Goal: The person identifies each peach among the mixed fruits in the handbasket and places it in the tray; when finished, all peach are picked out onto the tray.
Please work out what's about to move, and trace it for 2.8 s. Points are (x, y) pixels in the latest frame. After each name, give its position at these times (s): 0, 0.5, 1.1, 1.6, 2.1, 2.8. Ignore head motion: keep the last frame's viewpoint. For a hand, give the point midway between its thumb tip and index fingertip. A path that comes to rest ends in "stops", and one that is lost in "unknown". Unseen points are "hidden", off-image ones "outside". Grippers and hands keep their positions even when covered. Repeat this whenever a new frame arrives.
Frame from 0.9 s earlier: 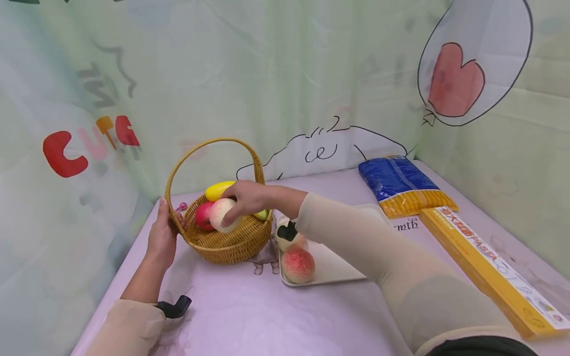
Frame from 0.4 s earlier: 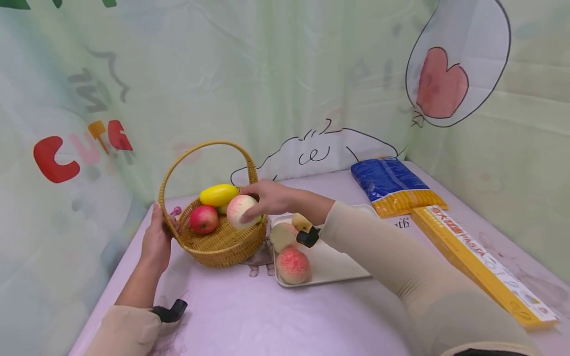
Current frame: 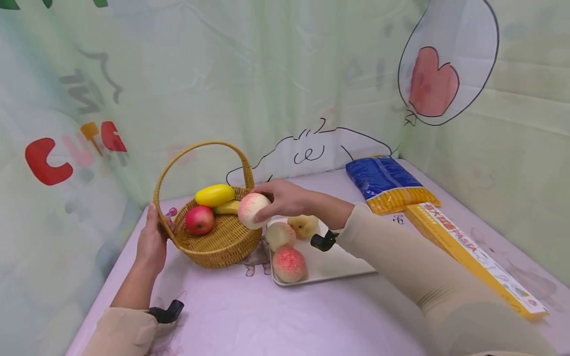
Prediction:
pale peach with pink blush: (254, 211) (282, 214) (310, 226) (314, 243) (315, 247) (320, 255)
right hand: (264, 211) (292, 213) (320, 224) (324, 240) (323, 243) (327, 230)

